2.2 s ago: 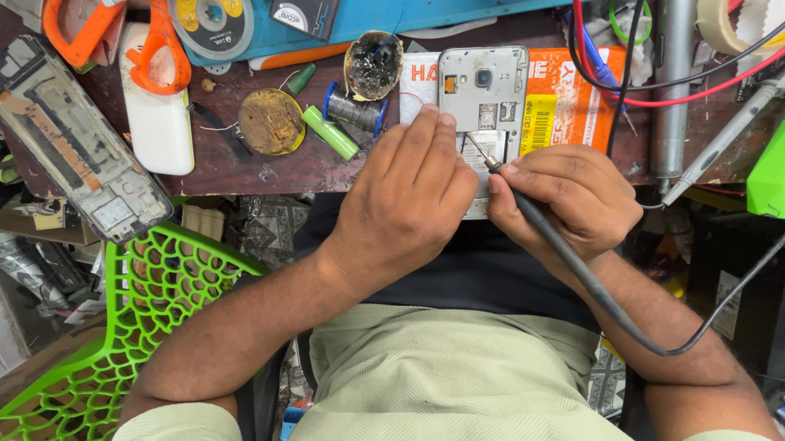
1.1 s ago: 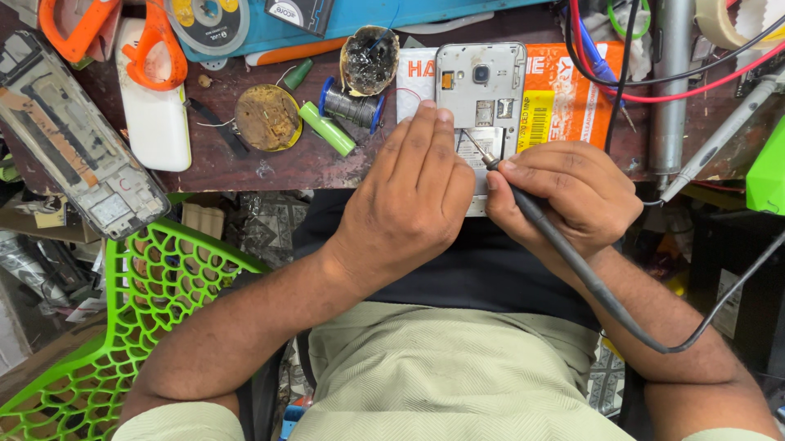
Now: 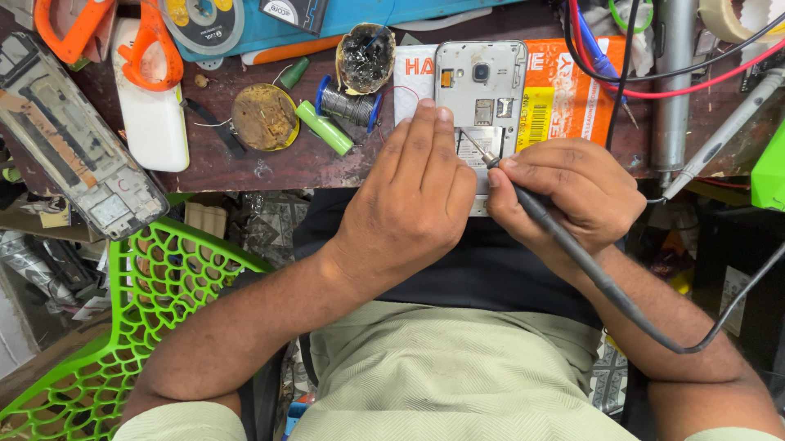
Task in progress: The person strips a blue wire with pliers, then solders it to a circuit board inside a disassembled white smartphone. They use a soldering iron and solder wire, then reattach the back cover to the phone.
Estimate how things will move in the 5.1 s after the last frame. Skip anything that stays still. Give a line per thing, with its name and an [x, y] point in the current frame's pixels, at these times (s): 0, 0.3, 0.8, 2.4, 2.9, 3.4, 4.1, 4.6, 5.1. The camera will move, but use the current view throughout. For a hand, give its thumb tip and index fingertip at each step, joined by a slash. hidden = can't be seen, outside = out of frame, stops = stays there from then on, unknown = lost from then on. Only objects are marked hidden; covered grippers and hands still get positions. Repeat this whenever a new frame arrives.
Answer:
blue-handled cutting pliers: hidden hidden hidden outside hidden hidden [537, 137] [516, 135] [510, 135]
left hand: [456, 168]/[442, 160] [457, 169]/[442, 161] [455, 169]/[443, 158] [449, 179]/[447, 150] [453, 159]/[447, 146] [453, 155]/[449, 140] [468, 156]/[450, 151] stops
right hand: [485, 168]/[507, 163] [489, 172]/[510, 167] [504, 173]/[523, 172] unknown

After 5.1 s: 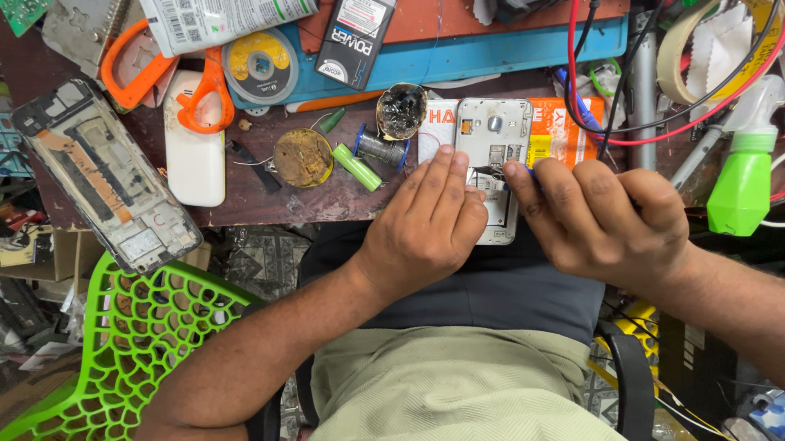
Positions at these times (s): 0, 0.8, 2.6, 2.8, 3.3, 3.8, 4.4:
soldering iron: hidden hidden outside outside [625, 200] [572, 199] [609, 205]
blue-handled cutting pliers: [512, 175] [542, 160] [542, 131] stops
left hand: [477, 193]/[461, 193] [470, 212]/[469, 194] [413, 31]/[385, 8] [396, 2]/[394, 8] [226, 149]/[210, 142] [269, 135]/[265, 141] [272, 127]/[269, 132]
right hand: [541, 171]/[518, 148] [523, 170]/[554, 131] outside outside [604, 203]/[621, 189] [554, 200]/[568, 180] [593, 212]/[607, 187]

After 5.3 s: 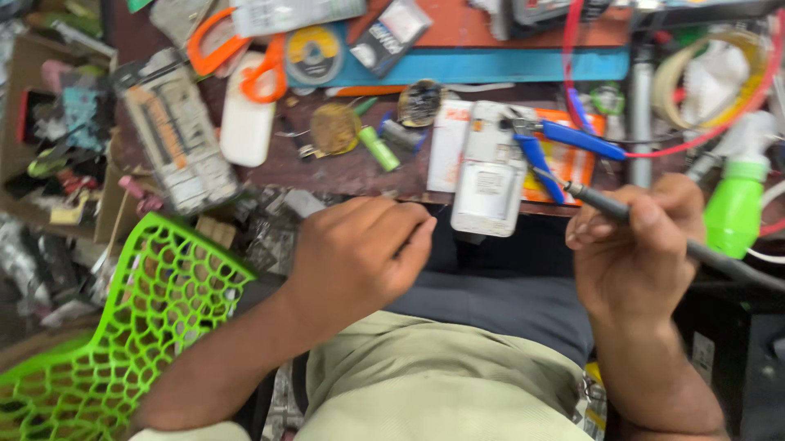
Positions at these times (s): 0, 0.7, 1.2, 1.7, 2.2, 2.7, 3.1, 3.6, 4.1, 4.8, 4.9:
soldering iron: [626, 214] [526, 199] [522, 200] [583, 230] [555, 244] [547, 244] stops
short thin red wire: hidden hidden hidden [469, 196] [481, 178] stops
left hand: [427, 225]/[414, 225] [408, 204]/[392, 202] [408, 205]/[392, 203] [457, 208]/[450, 200] [476, 190]/[464, 192] [476, 189]/[465, 191] [477, 191]/[464, 193] [477, 189]/[465, 193] [477, 188]/[466, 190] stops
right hand: [643, 207]/[640, 223] [496, 185]/[508, 168] [494, 186]/[507, 171] [560, 211]/[576, 206] [530, 219]/[558, 222] [529, 229]/[552, 228] stops

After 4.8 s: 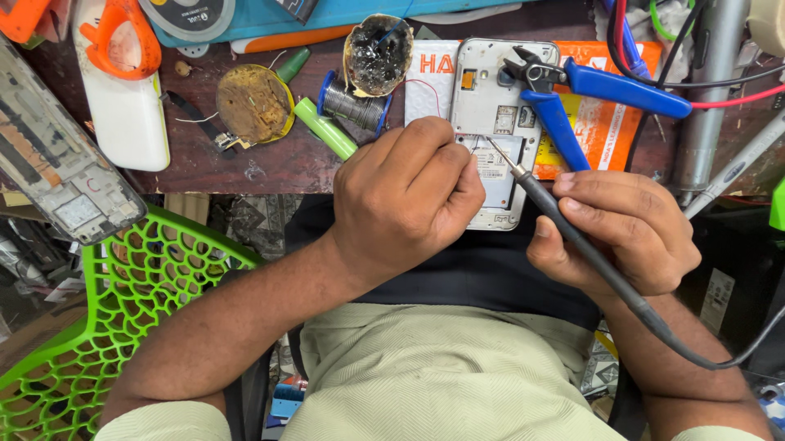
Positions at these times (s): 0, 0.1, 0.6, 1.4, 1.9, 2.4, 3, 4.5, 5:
soldering iron: [565, 227] [566, 227] [574, 238] [613, 240] [664, 242] [670, 237] [597, 278] [577, 181] [541, 171]
short blue wire: hidden hidden hidden hidden hidden [466, 284] [509, 290] hidden hidden
short thin red wire: [475, 145] [474, 145] [458, 167] hidden hidden hidden hidden hidden hidden
left hand: [470, 160]/[460, 158] [470, 160]/[460, 158] [436, 221]/[422, 215] [333, 141]/[312, 124] outside [438, 273]/[451, 267] [484, 302]/[480, 285] [321, 125]/[306, 129] [379, 156]/[365, 151]
right hand: [542, 206]/[574, 204] [542, 207]/[574, 204] [549, 215]/[583, 212] [582, 205]/[619, 202] [638, 238]/[696, 214] [639, 218]/[648, 214] [522, 296]/[576, 299] [545, 159]/[561, 120] [492, 137]/[505, 120]

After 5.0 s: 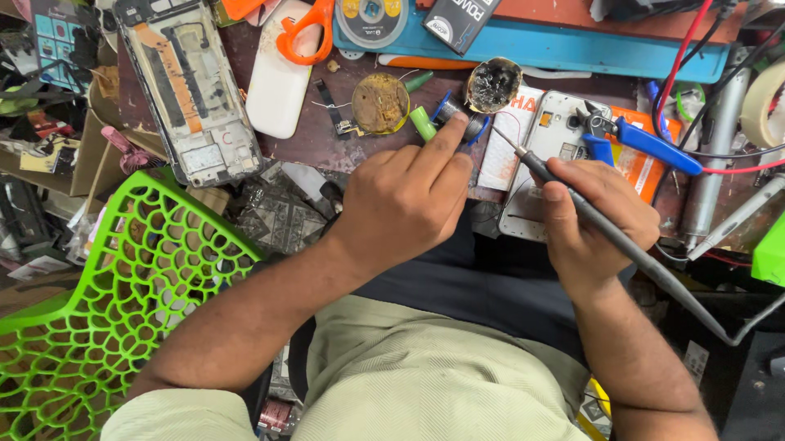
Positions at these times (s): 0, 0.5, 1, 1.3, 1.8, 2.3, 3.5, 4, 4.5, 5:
soldering iron: [583, 206] [579, 206] [640, 228] [612, 243] [609, 244] [613, 248] [595, 256] [603, 253] [591, 255] [597, 255]
left hand: [458, 171]/[450, 164] [458, 172]/[447, 165] [529, 201]/[522, 194] [528, 192]/[524, 189] [524, 189]/[524, 183] [524, 189]/[524, 176] [519, 187]/[522, 176] [515, 189]/[521, 178] stops
right hand: [547, 174]/[557, 164] [546, 176]/[555, 166] [619, 198]/[630, 182] [580, 212]/[599, 200] [577, 215]/[594, 206] [580, 222]/[597, 215] [562, 217]/[576, 213] [575, 219]/[589, 217] [563, 219]/[575, 215] [568, 219]/[579, 217]

